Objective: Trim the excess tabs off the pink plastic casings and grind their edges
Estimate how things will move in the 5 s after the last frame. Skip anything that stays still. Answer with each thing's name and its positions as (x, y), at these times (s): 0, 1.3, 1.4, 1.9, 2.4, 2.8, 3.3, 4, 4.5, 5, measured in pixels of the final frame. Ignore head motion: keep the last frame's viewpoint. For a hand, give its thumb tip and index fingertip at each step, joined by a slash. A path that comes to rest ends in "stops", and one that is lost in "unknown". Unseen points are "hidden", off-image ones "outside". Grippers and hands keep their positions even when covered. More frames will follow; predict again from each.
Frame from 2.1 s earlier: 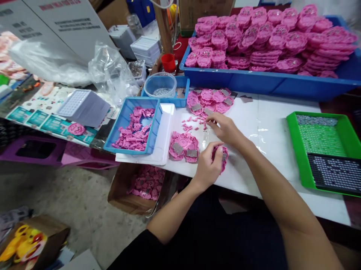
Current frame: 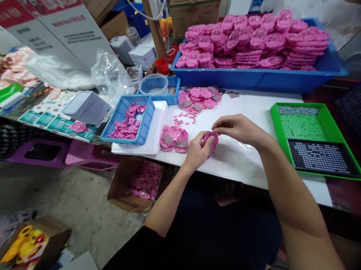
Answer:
pink plastic casing with grey panel: (210, 143) (214, 143) (214, 142) (214, 137) (209, 137) (206, 138) stops
small pink plastic clip: hidden hidden hidden hidden (135, 107) (209, 124) (207, 129) (221, 128) (213, 132) (211, 130)
right hand: (213, 132)/(214, 132) (209, 127)/(209, 128) (196, 113)/(197, 115) (137, 125)/(133, 127) (130, 104)/(144, 103) (211, 126)/(210, 121) (214, 137)/(205, 131) (221, 127)/(227, 121) (216, 127)/(216, 123) (213, 134)/(210, 127)

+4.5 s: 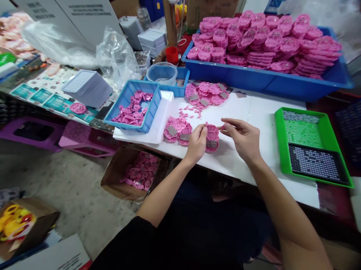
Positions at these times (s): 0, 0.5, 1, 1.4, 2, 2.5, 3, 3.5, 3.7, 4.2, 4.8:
pink plastic casing with grey panel: (211, 138) (211, 137) (212, 140) (212, 141) (219, 133) (223, 134) (223, 133) (220, 136) (219, 138) (220, 137) (263, 123)
small pink plastic clip: (220, 128) (217, 126) (212, 127) (212, 127) (219, 131) (219, 133) (218, 133) (219, 133) (219, 134) (219, 130) hidden
left hand: (206, 126)/(210, 128) (206, 125)/(210, 128) (208, 127)/(214, 129) (212, 128)/(214, 129) (216, 134)/(220, 127) (216, 136)/(220, 132) (213, 136)/(216, 131) (218, 137)/(216, 127) (221, 138)/(220, 133) (222, 133)/(218, 132) (225, 138)/(227, 136)
right hand: (224, 124)/(223, 120) (219, 131)/(217, 124) (216, 131)/(213, 125) (216, 133)/(213, 127) (222, 134)/(219, 125) (221, 134)/(217, 133) (224, 133)/(217, 127) (224, 132)/(219, 131) (224, 133)/(219, 131) (224, 130)/(220, 131) (230, 104)/(229, 99)

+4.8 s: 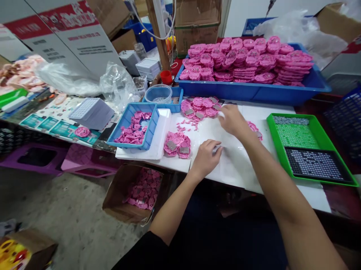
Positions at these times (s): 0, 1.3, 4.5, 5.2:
pink plastic casing with grey panel: (217, 109) (202, 146) hidden (195, 148)
left hand: (222, 147)/(223, 145) (202, 136)/(201, 138) unknown
right hand: (222, 115)/(220, 111) (201, 127)/(200, 130) (151, 95)/(155, 98) (210, 134)/(207, 132)

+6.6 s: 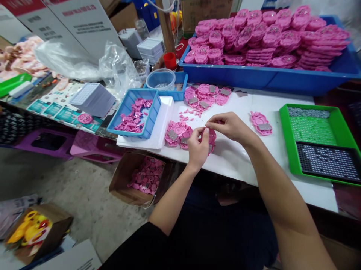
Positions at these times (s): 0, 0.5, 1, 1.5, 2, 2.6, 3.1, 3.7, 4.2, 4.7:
pink plastic casing with grey panel: (209, 140) (209, 141) (206, 141) (203, 140) (203, 140) (202, 140) (202, 140) (202, 139) (205, 140) (208, 140)
right hand: (206, 125)/(208, 129) (217, 118)/(211, 112) (215, 116)/(216, 112) (212, 123)/(212, 117) (220, 119)/(213, 118) (220, 121)/(218, 120) (215, 127)/(215, 127) (210, 133)/(211, 137) (218, 125)/(216, 128) (213, 120)/(215, 121)

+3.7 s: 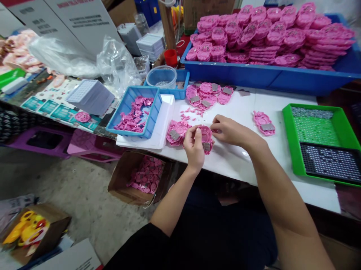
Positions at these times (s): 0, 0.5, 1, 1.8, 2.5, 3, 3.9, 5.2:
left hand: (200, 127)/(200, 128) (204, 127)/(204, 128) (208, 129)/(208, 128) (209, 128)/(209, 127) (210, 129)/(209, 127) (211, 129)/(210, 128) (209, 128)/(209, 129) (206, 127)/(206, 119)
right hand: (213, 133)/(213, 137) (220, 125)/(218, 128) (216, 120)/(217, 121) (207, 127)/(206, 128) (210, 127)/(209, 128) (210, 128)/(209, 129) (214, 121)/(211, 115) (212, 132)/(207, 128)

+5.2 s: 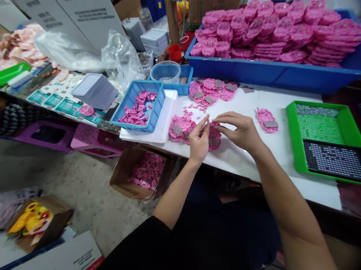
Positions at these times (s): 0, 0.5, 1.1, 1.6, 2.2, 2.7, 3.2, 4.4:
pink plastic casing with grey panel: (213, 137) (215, 137) (214, 137) (215, 137) (215, 133) (214, 128) (213, 127) (228, 130)
small pink plastic clip: (213, 124) (213, 125) (211, 125) (210, 122) (212, 122) (215, 123) (214, 124) (226, 122)
left hand: (210, 123)/(210, 115) (208, 124)/(211, 116) (207, 124)/(210, 116) (210, 124)/(211, 116) (211, 126)/(212, 117) (214, 128)/(214, 121) (213, 127)/(216, 120) (222, 128)/(220, 120)
right hand: (215, 127)/(211, 123) (216, 126)/(213, 123) (216, 127)/(210, 124) (216, 127)/(208, 123) (217, 124)/(210, 119) (219, 123)/(214, 119) (218, 124)/(215, 122) (231, 118)/(225, 120)

